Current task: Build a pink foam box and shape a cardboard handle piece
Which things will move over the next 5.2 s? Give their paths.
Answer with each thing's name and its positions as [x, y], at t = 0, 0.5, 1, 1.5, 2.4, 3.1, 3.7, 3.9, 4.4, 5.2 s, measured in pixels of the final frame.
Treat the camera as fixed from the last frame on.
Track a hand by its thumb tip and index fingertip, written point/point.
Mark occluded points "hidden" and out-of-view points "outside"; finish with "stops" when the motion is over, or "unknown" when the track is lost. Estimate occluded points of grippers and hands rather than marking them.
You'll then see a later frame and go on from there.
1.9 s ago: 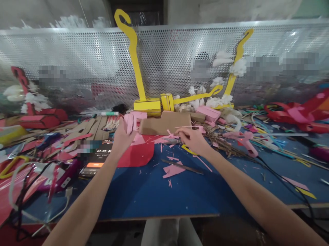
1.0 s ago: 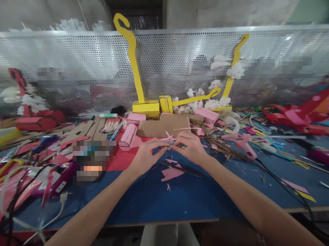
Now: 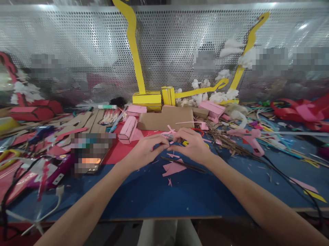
pink foam box: [127, 129] [127, 129] [127, 129] [127, 129] [127, 129] [127, 129] [128, 122] [120, 117] [153, 100] [160, 103]
left hand: [167, 145]/[169, 148] [168, 152]/[169, 153] [166, 149]/[168, 153] [168, 144]/[168, 142] [167, 145]/[169, 145] [161, 137]/[162, 140] [130, 126]/[122, 120] [122, 120]/[113, 116] [150, 107]/[147, 98] [153, 109]/[155, 102]
right hand: [168, 149]/[175, 144] [169, 149]/[174, 146] [168, 151]/[175, 147] [172, 142]/[175, 144] [171, 144]/[173, 148] [172, 140]/[171, 142] [176, 141]/[177, 148] [176, 141]/[178, 148] [175, 148]/[177, 152] [173, 150]/[175, 155]

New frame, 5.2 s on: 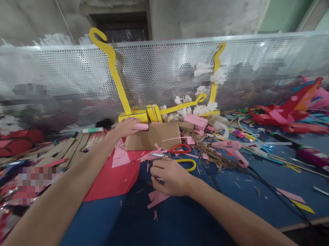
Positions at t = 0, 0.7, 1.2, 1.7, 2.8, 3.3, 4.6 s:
pink foam box: [140, 126] [134, 135] stops
brown cardboard sheet: [153, 137] [151, 137] [150, 137] [127, 132] [117, 133] [121, 138] [118, 144]
right hand: [155, 176]/[158, 181] [174, 153]/[174, 156] [166, 147]/[166, 150] [166, 160]/[163, 149] [186, 157]/[178, 151] [177, 146]/[181, 137] [231, 152]/[241, 158]

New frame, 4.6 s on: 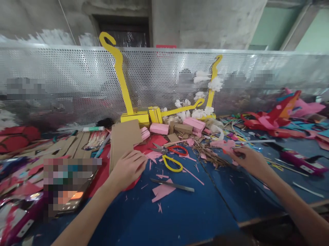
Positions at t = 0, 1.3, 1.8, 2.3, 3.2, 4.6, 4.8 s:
right hand: [226, 152]/[234, 158] [236, 154]/[237, 155] stops

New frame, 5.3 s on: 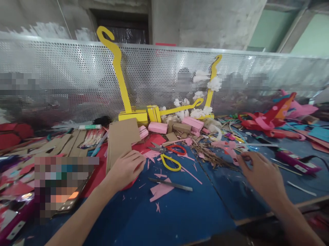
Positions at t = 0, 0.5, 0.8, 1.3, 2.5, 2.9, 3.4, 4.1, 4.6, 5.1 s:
scissors with yellow and red handles: [168, 153] [168, 153] [168, 153] [168, 153] [170, 157] [168, 151] [155, 159] [134, 149] [131, 148] [129, 149]
left hand: [144, 163]/[145, 162] [146, 164]/[147, 164] [147, 165]/[150, 164] [149, 166]/[150, 165] [148, 165]/[149, 165] [149, 165]/[151, 165] [154, 159]/[157, 163] [129, 145]/[129, 149] [128, 145]/[128, 149] [126, 144]/[126, 148]
right hand: [237, 157]/[239, 157] [166, 160]/[161, 158] [168, 155]/[167, 150] [174, 152]/[171, 150] [178, 160]/[173, 157] [175, 155]/[172, 150] [163, 167]/[158, 158] [162, 166]/[159, 154] [156, 157]/[155, 154] [162, 163]/[151, 160]

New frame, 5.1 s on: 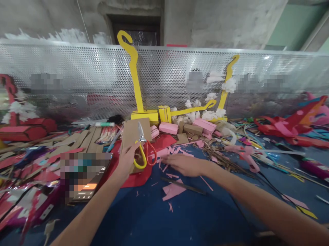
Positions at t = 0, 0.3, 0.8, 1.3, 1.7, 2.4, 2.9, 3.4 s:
thin dark metal knife: [185, 186] [185, 186] [181, 183] [188, 207] [176, 180] [173, 165] [173, 178] [192, 167]
flat pink foam offcut: [174, 190] [174, 190] [174, 190] [172, 189] [174, 171] [183, 167] [192, 164] [192, 164]
right hand: [174, 163]/[163, 160] [182, 166]/[167, 160] [184, 185]/[183, 184] [185, 206]/[182, 206] [179, 180]/[174, 179] [178, 169]/[179, 172] [177, 178]/[179, 181] [188, 167]/[191, 172]

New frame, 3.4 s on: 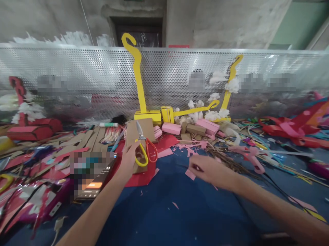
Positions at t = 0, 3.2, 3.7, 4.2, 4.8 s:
thin dark metal knife: [196, 168] [211, 156] [183, 172] [173, 172] [174, 170]
right hand: [192, 168]/[195, 173] [210, 158]/[218, 163] [185, 173]/[186, 177] [175, 174]/[178, 177] [175, 173]/[180, 177]

